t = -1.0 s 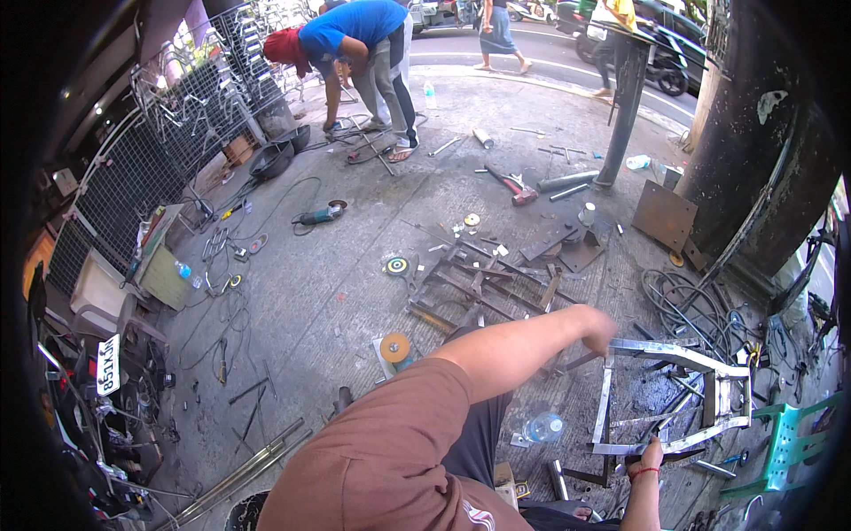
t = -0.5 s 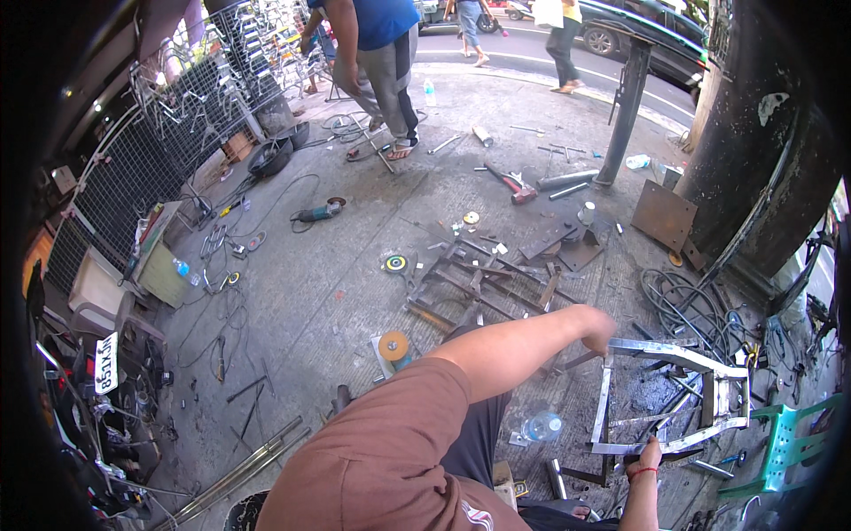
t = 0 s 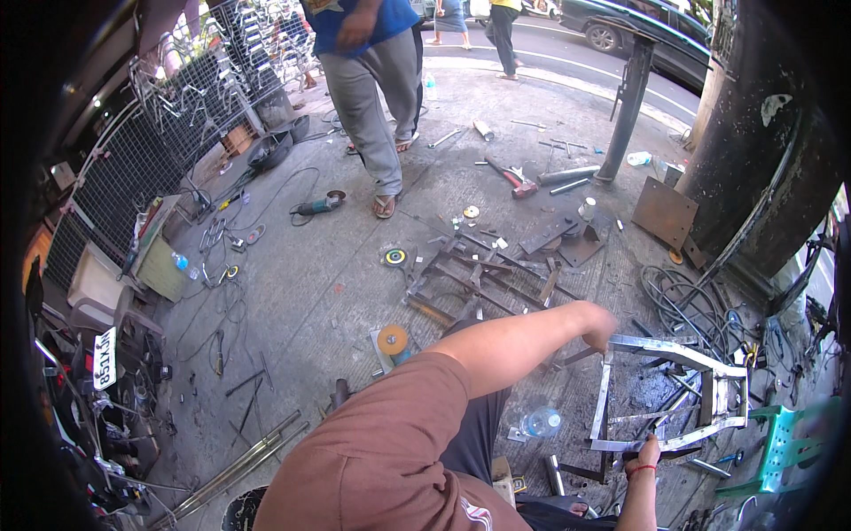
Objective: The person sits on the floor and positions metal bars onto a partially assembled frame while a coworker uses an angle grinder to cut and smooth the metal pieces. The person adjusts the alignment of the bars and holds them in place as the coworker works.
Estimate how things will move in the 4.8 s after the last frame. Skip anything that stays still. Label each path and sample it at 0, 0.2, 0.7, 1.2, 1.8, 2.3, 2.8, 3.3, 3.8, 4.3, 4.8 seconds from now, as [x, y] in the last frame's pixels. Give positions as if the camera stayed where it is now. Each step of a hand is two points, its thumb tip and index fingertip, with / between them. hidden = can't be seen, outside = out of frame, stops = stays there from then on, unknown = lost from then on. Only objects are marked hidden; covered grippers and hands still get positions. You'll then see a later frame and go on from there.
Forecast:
left hand: [601, 354]/[599, 341] [611, 353]/[616, 333] [260, 226]/[191, 67] unknown
right hand: [650, 430]/[641, 427] [649, 431]/[640, 429] [760, 426]/[769, 416] unknown

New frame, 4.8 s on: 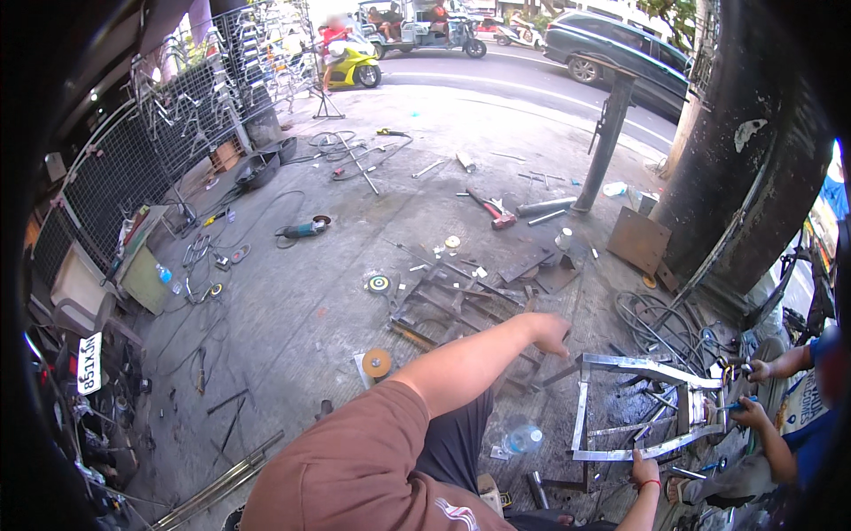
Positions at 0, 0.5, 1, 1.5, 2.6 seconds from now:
left hand: [563, 359]/[565, 333] [594, 373]/[597, 325] [555, 439]/[578, 416] [535, 349]/[541, 338] [258, 301]/[255, 311]
right hand: [634, 448]/[637, 463] [630, 446]/[632, 463] [630, 448]/[633, 452] [641, 475]/[648, 474] [602, 237]/[619, 251]

